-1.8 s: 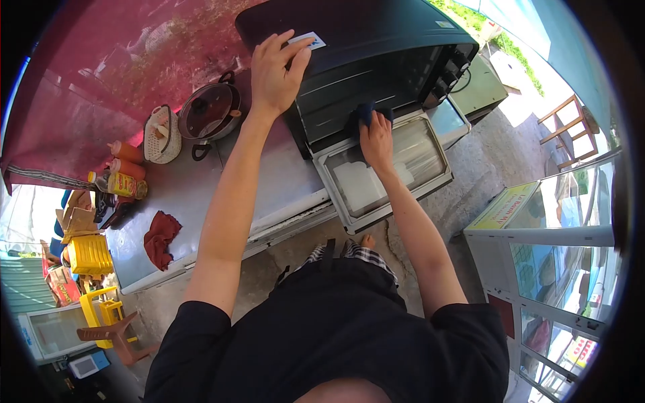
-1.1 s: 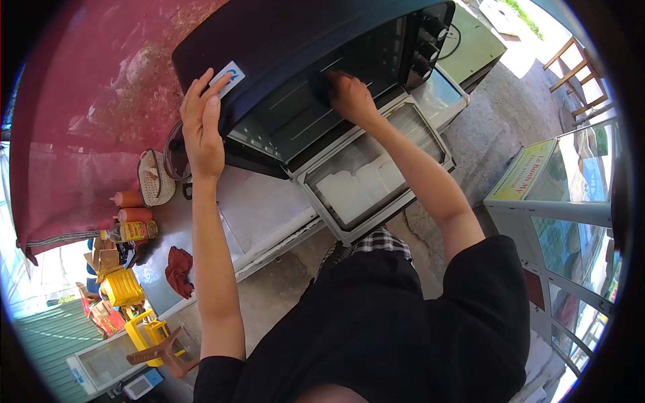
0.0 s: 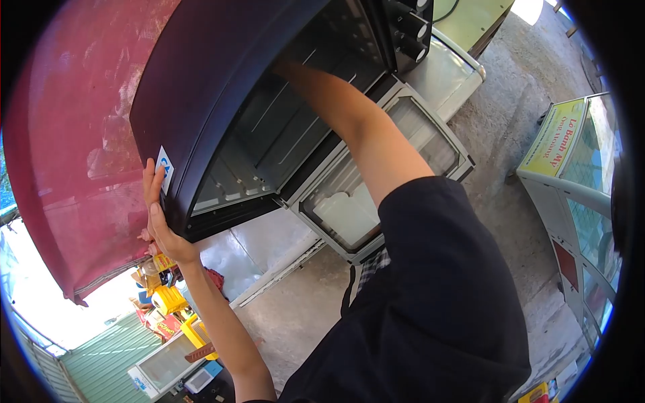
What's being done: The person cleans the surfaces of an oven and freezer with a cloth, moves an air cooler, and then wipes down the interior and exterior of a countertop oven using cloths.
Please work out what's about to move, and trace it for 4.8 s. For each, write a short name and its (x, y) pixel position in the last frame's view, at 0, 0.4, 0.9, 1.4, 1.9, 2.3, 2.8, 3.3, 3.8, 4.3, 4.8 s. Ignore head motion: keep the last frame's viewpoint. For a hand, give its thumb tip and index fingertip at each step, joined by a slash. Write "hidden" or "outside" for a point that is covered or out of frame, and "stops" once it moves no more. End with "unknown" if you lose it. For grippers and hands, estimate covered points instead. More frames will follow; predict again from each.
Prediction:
dark blue cloth: (285, 89) (284, 84) (256, 145) (259, 142) (288, 142) (274, 159) (300, 203) (299, 148) (336, 178) (287, 187) (252, 188)
right hand: (233, 66)/(232, 59) (251, 79)/(246, 66) (256, 137)/(243, 121) (249, 126)/(239, 126) (296, 155)/(290, 136) (280, 179)/(269, 171) (288, 195)/(289, 186) (293, 167)/(292, 156) (327, 158)/(319, 147) (276, 177)/(270, 164) (276, 216)/(258, 198)

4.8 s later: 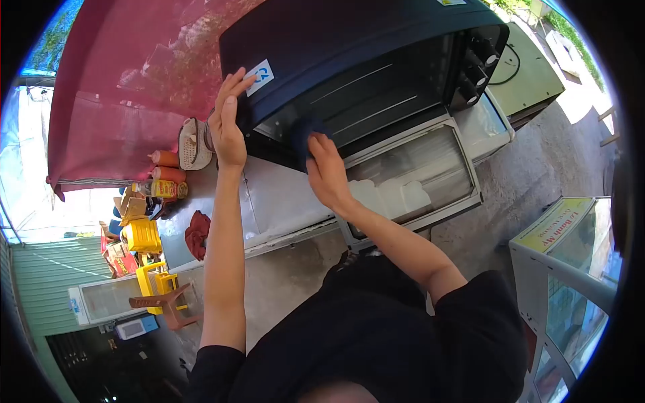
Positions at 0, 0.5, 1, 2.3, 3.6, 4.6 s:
dark blue cloth: (306, 139) (307, 114) (317, 124) (333, 141) (395, 151) hidden
right hand: (315, 172)/(307, 150) (310, 105)/(304, 95) (310, 111)/(305, 105) (333, 145)/(323, 136) (398, 149)/(393, 140) (331, 53)/(327, 45)

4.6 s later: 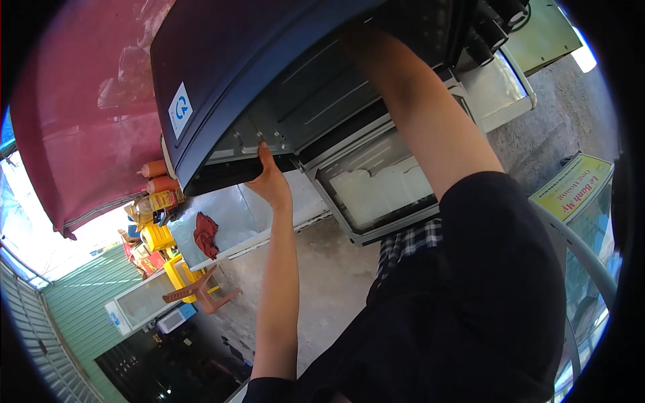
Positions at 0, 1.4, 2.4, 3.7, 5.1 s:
dark blue cloth: hidden (280, 68) hidden (378, 67) hidden
left hand: (262, 143)/(252, 143) (264, 143)/(252, 140) (266, 143)/(257, 141) (268, 143)/(269, 146) (270, 148)/(267, 146)
right hand: (292, 19)/(286, 9) (276, 96)/(269, 81) (256, 69)/(248, 62) (332, 93)/(351, 66) (240, 53)/(236, 39)

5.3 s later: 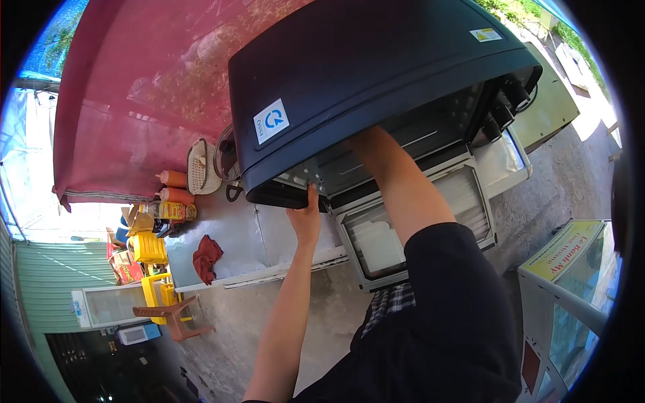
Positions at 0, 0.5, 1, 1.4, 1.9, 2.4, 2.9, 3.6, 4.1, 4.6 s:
dark blue cloth: hidden hidden (332, 162) (441, 140) (340, 159) (373, 175) (345, 159) (338, 154) (400, 136) (346, 176)
right hand: (321, 94)/(318, 78) (386, 94)/(383, 78) (319, 150)/(321, 150) (429, 141)/(432, 133) (332, 190)/(328, 172) (372, 182)/(363, 176) (330, 188)/(327, 173) (324, 135)/(314, 128) (373, 105)/(365, 98) (343, 197)/(339, 187)

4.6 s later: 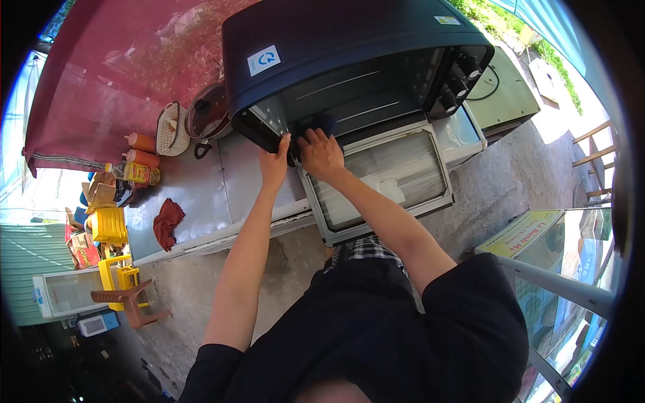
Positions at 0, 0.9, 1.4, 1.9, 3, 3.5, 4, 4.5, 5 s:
dark blue cloth: (314, 131) (340, 200) (334, 160) (330, 123) (301, 115) (302, 110) (303, 105) (373, 120) (339, 215)
left hand: (289, 136)/(281, 137) (310, 80)/(320, 48) (312, 79)/(318, 49) (300, 68)/(303, 44) (295, 64)/(301, 46) unknown
right hand: (310, 150)/(307, 142) (327, 209)/(314, 201) (310, 189)/(301, 175) (305, 149)/(299, 134) (283, 91)/(279, 78) (260, 84)/(262, 71) (284, 113)/(283, 95) (371, 147)/(358, 132) (358, 232)/(342, 218)

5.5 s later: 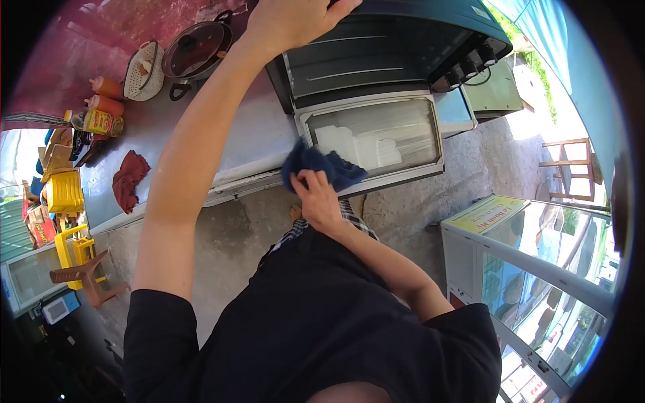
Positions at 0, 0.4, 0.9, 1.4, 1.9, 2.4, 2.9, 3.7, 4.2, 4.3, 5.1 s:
dark blue cloth: (319, 168) (383, 155) (351, 90) (327, 84) (305, 130) (222, 113) stops
red cloth: (129, 179) (129, 179) (129, 179) (129, 179) (128, 177) (124, 176) outside outside outside outside (476, 11)
left hand: outside outside (159, 180)/(158, 170) (160, 208)/(157, 200) (129, 195)/(117, 188) (106, 167)/(109, 158) (222, 71)/(229, 21) (277, 33)/(254, 8) (276, 37)/(256, 13) (275, 39)/(255, 15) (272, 35)/(253, 10)
right hand: (314, 193)/(300, 172) (390, 167)/(389, 142) (373, 96)/(362, 78) (305, 91)/(308, 81) (282, 121)/(285, 117) (217, 156)/(209, 136) outside outside outside (250, 4)/outside outside

